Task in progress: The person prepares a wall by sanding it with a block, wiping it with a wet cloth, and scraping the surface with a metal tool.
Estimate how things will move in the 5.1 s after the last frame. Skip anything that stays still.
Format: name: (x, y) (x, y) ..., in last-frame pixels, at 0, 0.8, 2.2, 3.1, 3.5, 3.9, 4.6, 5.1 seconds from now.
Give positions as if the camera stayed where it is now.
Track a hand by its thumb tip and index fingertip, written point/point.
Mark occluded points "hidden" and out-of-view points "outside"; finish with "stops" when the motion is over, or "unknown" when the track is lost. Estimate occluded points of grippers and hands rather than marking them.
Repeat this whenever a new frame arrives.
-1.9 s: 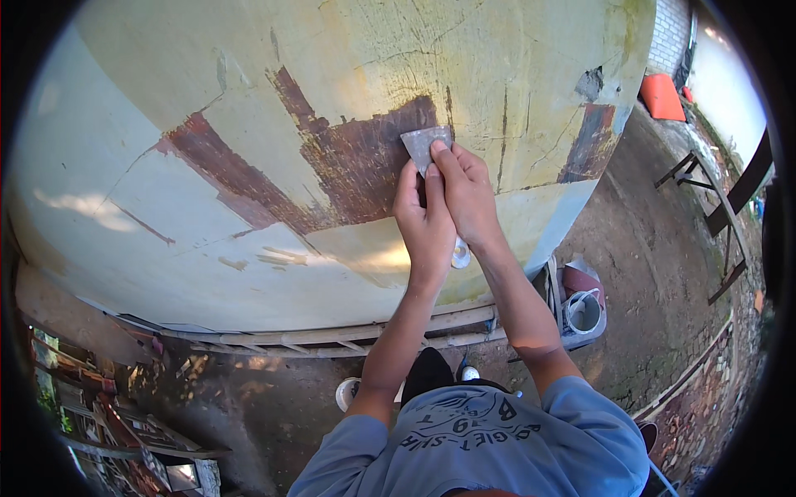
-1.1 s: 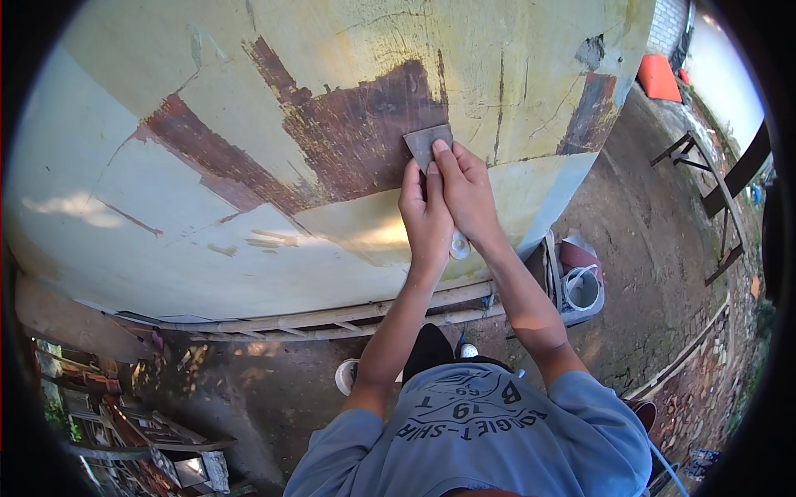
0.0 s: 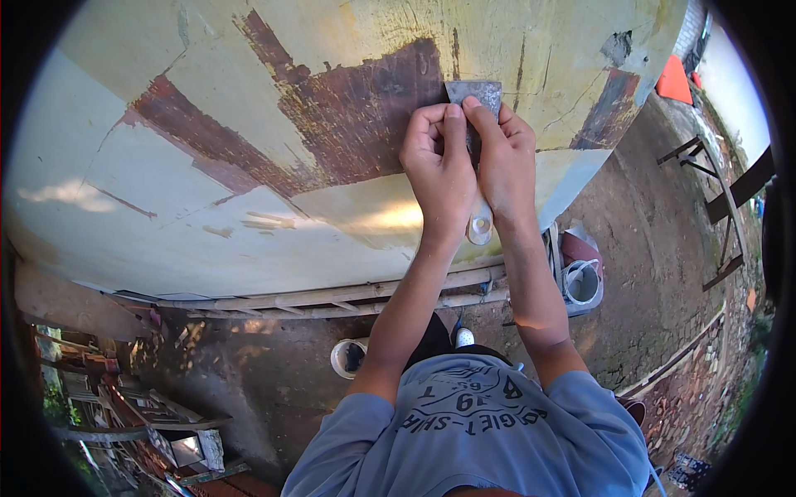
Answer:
metal scraper with pale handle: (474, 124) (476, 119) (474, 120) (466, 122) (468, 113) (460, 98) (472, 82) (476, 118)
left hand: (453, 114)/(461, 115) (457, 104)/(464, 109) (455, 93)/(461, 100) (450, 90)/(454, 96) (448, 87)/(455, 93) (438, 69)/(447, 76) (450, 58)/(457, 67) (453, 65)/(460, 76)
right hand: (474, 104)/(462, 118) (476, 95)/(462, 109) (473, 84)/(458, 102) (470, 84)/(457, 101) (473, 78)/(456, 95) (462, 62)/(447, 81) (475, 59)/(456, 74) (479, 62)/(461, 79)

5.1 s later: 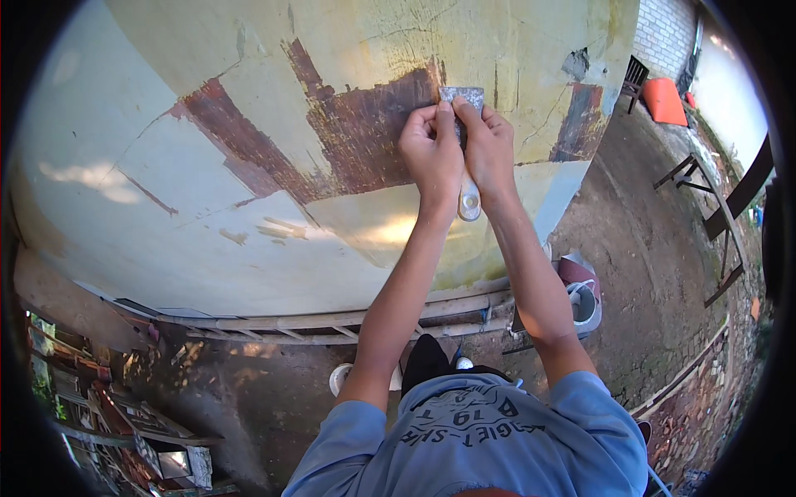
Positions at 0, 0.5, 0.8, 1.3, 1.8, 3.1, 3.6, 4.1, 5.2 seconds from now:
metal scraper with pale handle: (463, 130) (457, 85) (458, 72) (452, 121) (454, 96) (445, 70) (457, 96) (447, 60) (451, 76)
left hand: (443, 89)/(450, 98) (438, 58)/(445, 67) (436, 43)/(444, 53) (434, 78)/(439, 87) (431, 59)/(436, 69) (433, 45)/(441, 56) (439, 50)/(443, 62) (431, 28)/(438, 41) (432, 24)/(434, 35)
right hand: (463, 85)/(450, 100) (459, 57)/(444, 71) (458, 41)/(444, 58) (453, 78)/(441, 94) (455, 54)/(441, 73) (450, 36)/(438, 58) (453, 42)/(442, 64) (445, 20)/(434, 42) (442, 23)/(437, 43)

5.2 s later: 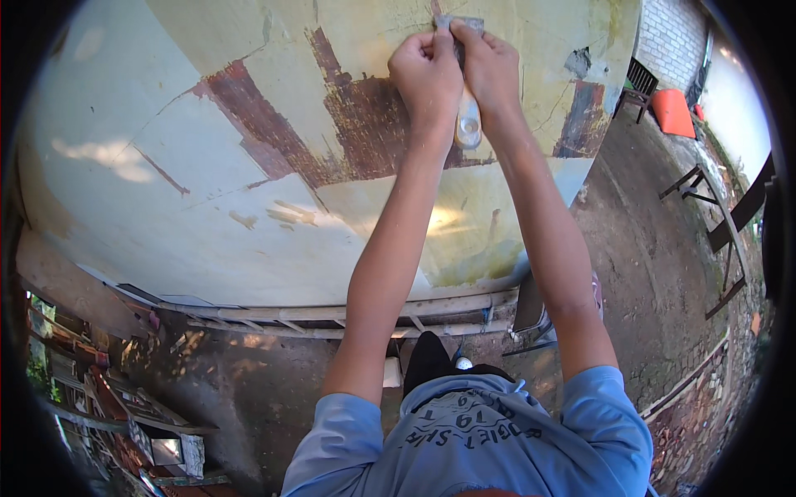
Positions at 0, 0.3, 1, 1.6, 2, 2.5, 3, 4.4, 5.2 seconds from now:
metal scraper with pale handle: (463, 68) (463, 48) (460, 36) (493, 317) (493, 340) (547, 386) (564, 339) hidden hidden
left hand: (446, 20)/(449, 31) (445, 8)/(449, 22) (443, 11)/(447, 23) (428, 197)/(423, 197) (449, 108)/(432, 63) (413, 337)/(406, 325) (417, 447)/(415, 446) (470, 453)/(467, 455) (470, 430)/(466, 430)
right hand: (456, 19)/(451, 38) (458, 8)/(451, 32) (458, 6)/(453, 33) (491, 288)/(489, 301) (489, 317)/(487, 326) (549, 371)/(547, 374) (567, 342)/(568, 337) (571, 310)/(568, 314) (569, 308)/(566, 312)

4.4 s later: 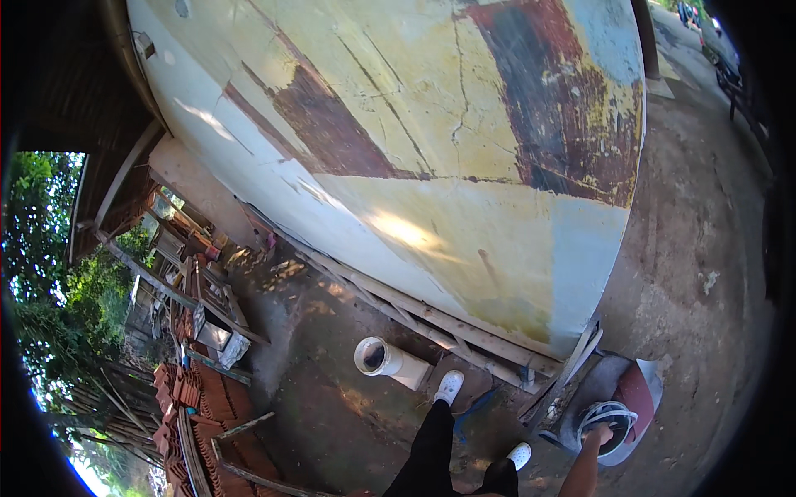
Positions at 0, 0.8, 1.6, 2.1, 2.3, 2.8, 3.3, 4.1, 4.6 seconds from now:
metal scraper with pale handle: hidden hidden hidden hidden hidden (598, 437) (611, 444) (599, 482) (579, 427)
worn grey-purple sandpaper sheet: hidden hidden hidden hidden hidden hidden (611, 424) (586, 432) (483, 373)
left hand: (393, 482)/(392, 482) (413, 464)/(413, 463) (459, 472)/(464, 467) (459, 472)/(463, 467) (483, 479)/(487, 474) (576, 445)/(572, 426) (585, 424)/(581, 425) (580, 441)/(570, 438) (470, 389)/(490, 380)
right hand: (609, 421)/(604, 424) (607, 419)/(602, 420) (604, 431)/(604, 432) (602, 432)/(608, 429) (606, 431)/(609, 430) (597, 429)/(596, 429) (611, 436)/(609, 434) (605, 469)/(600, 473) (566, 413)/(561, 410)

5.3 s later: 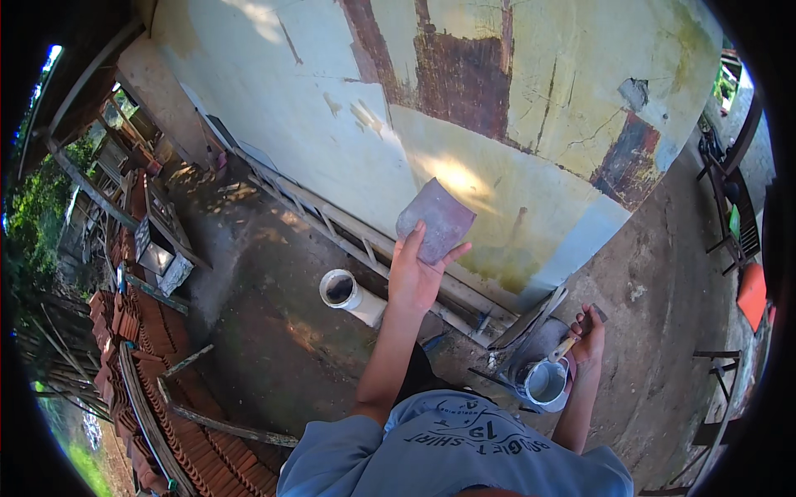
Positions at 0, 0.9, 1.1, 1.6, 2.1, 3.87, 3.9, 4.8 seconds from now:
metal scraper with pale handle: (577, 335) (626, 267) (628, 267) (615, 285) (611, 300) (571, 313) (571, 313) (524, 338)
worn grey-purple sandpaper sheet: (435, 221) (492, 96) (482, 61) (499, 78) (500, 57) (506, 51) (503, 60) (489, 331)
left hand: (422, 224)/(429, 207) (505, 111)/(511, 81) (491, 79)/(495, 43) (498, 93)/(507, 45) (500, 88)/(512, 40) (512, 82)/(513, 32) (508, 94)/(507, 46) (482, 327)/(488, 325)
right hand: (594, 306)/(587, 305) (648, 243)/(644, 239) (650, 245)/(646, 242) (638, 262)/(635, 259) (634, 278)/(631, 278) (584, 294)/(579, 299) (583, 295)/(577, 299) (515, 330)/(514, 331)

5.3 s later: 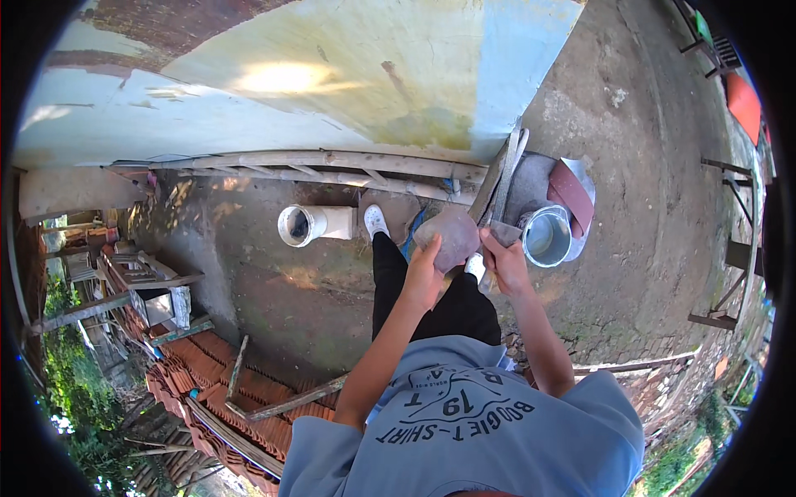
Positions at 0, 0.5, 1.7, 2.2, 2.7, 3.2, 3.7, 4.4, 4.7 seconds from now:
metal scraper with pale handle: (498, 246) (528, 255) (543, 236) (535, 263) (309, 63) outside outside outside outside
worn grey-purple sandpaper sheet: (448, 239) (502, 224) hidden hidden hidden hidden hidden hidden hidden
left hand: (435, 235)/(445, 225) (402, 260)/(409, 252) (365, 304)/(364, 301) (296, 142)/(289, 120) (239, 105)/(241, 76) outside outside outside unknown
right hand: (488, 229)/(480, 232) (524, 236)/(524, 242) (555, 232)/(561, 235) (543, 233)/(542, 232) (302, 23)/(304, 27) outside outside unknown

